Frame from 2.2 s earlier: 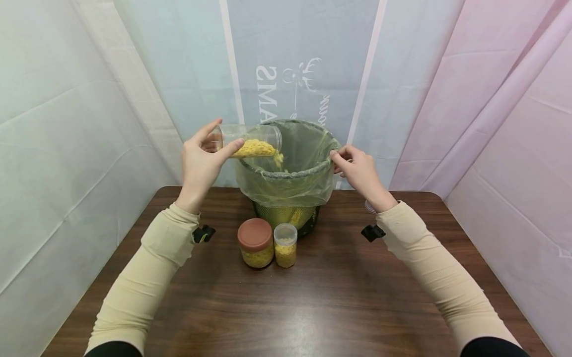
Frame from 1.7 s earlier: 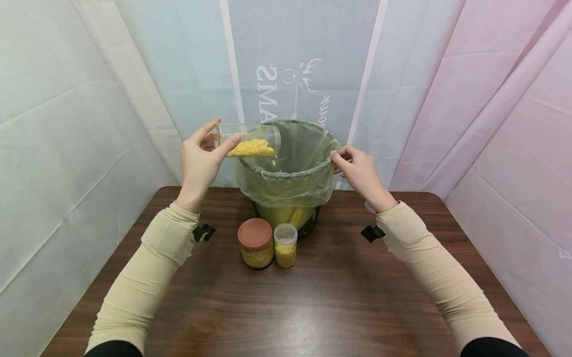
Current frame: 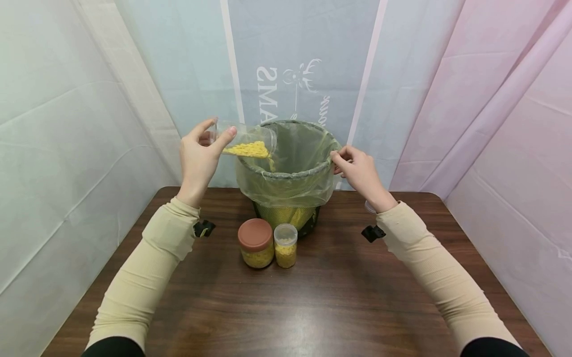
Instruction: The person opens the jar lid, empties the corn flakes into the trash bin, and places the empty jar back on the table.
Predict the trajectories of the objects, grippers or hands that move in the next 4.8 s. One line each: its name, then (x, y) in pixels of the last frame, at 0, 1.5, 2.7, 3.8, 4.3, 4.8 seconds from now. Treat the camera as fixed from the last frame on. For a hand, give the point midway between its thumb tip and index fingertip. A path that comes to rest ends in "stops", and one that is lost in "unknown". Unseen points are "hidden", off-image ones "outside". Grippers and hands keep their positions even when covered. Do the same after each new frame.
clear plastic jar without lid: (245, 140) (249, 139) (255, 142) (262, 136) (255, 141) (254, 140)
left hand: (227, 120) (235, 117) (257, 126) (244, 116) (247, 122) (247, 123)

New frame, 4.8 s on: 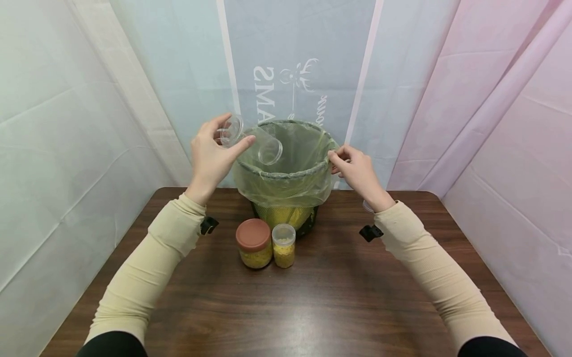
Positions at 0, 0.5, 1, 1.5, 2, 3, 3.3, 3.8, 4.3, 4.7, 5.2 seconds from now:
clear plastic jar without lid: (251, 140) (251, 140) (252, 135) (254, 139) (257, 139) (242, 138) (232, 131) (226, 132) (218, 134) (213, 141) (207, 150)
left hand: (244, 123) (245, 125) (240, 120) (243, 124) (244, 133) (236, 142) (227, 142) (226, 142) (226, 146) (223, 154) (218, 163)
right hand: (334, 157) (334, 157) (334, 157) (334, 156) (339, 153) (353, 154) (355, 156) (359, 159) (362, 164) (363, 168) (365, 176)

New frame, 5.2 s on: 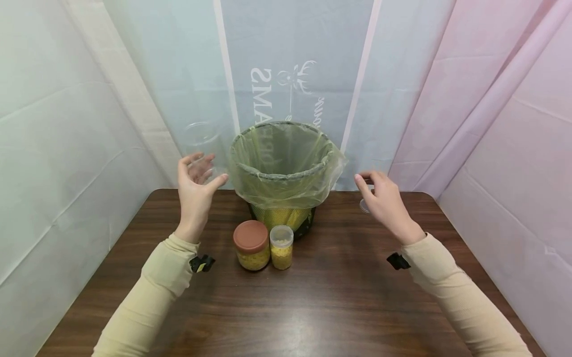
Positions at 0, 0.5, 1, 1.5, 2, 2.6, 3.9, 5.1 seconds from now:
clear plastic jar without lid: (205, 152) (202, 162) (206, 171) (208, 180) (210, 187) (214, 192) (213, 193) (207, 192)
left hand: (216, 164) (212, 173) (214, 180) (217, 190) (216, 199) (221, 203) (217, 202) (209, 200)
right hand: (362, 177) (362, 185) (355, 197) (353, 207) (352, 214) (355, 218) (367, 221) (379, 226)

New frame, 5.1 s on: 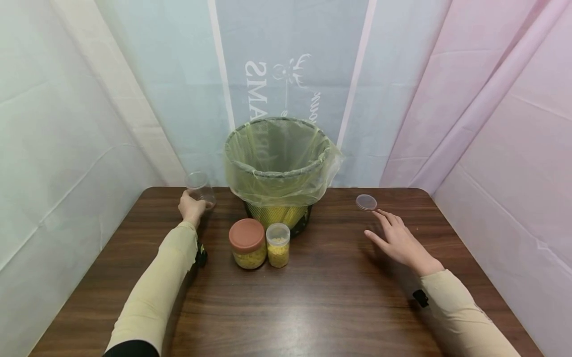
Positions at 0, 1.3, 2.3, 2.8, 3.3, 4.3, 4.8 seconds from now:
left hand: (203, 198) (196, 191) (197, 184) (209, 191) (217, 206) (233, 219) (236, 221)

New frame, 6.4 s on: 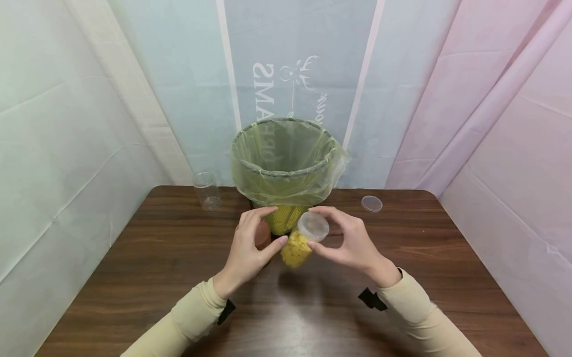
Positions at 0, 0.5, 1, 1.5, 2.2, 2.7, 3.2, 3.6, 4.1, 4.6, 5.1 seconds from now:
small clear jar of corn flakes: (303, 242) (312, 233) (311, 231) (310, 233) (309, 229) (313, 231) (318, 237) (320, 240) (316, 238) (314, 233) (311, 230)
translucent screw lid: (314, 225) (327, 218) (332, 219) (332, 219) (331, 213) (335, 215) (340, 220) (343, 225) (338, 223) (336, 219) (332, 216)
left hand: (286, 226) (302, 233) (310, 240) (310, 241) (308, 234) (311, 237) (317, 243) (322, 248) (317, 245) (316, 239) (312, 236)
right hand: (315, 229) (328, 222) (333, 221) (333, 221) (329, 207) (332, 209) (336, 213) (340, 218) (336, 216) (338, 199) (334, 208)

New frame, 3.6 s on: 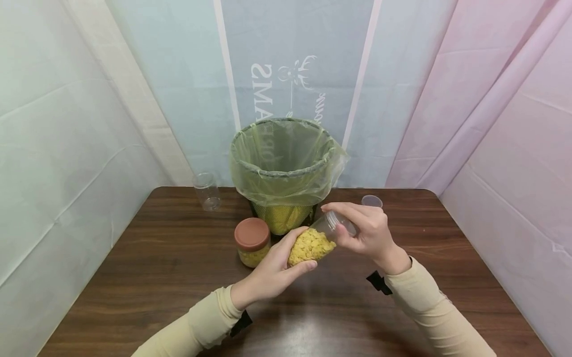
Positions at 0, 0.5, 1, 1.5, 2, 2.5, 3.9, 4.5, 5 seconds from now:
small clear jar of corn flakes: (318, 240) (314, 237) (312, 232) stops
translucent screw lid: (341, 224) (336, 222) (334, 219) (330, 216) (332, 219) (333, 221) (330, 216) (333, 220) (334, 219)
left hand: (320, 247) (315, 245) (314, 239) (310, 236) (311, 240) (313, 243) (309, 236) (310, 240) (312, 241)
right hand: (337, 217) (333, 215) (336, 199) (332, 207) (332, 215) (336, 210) (329, 211) stops

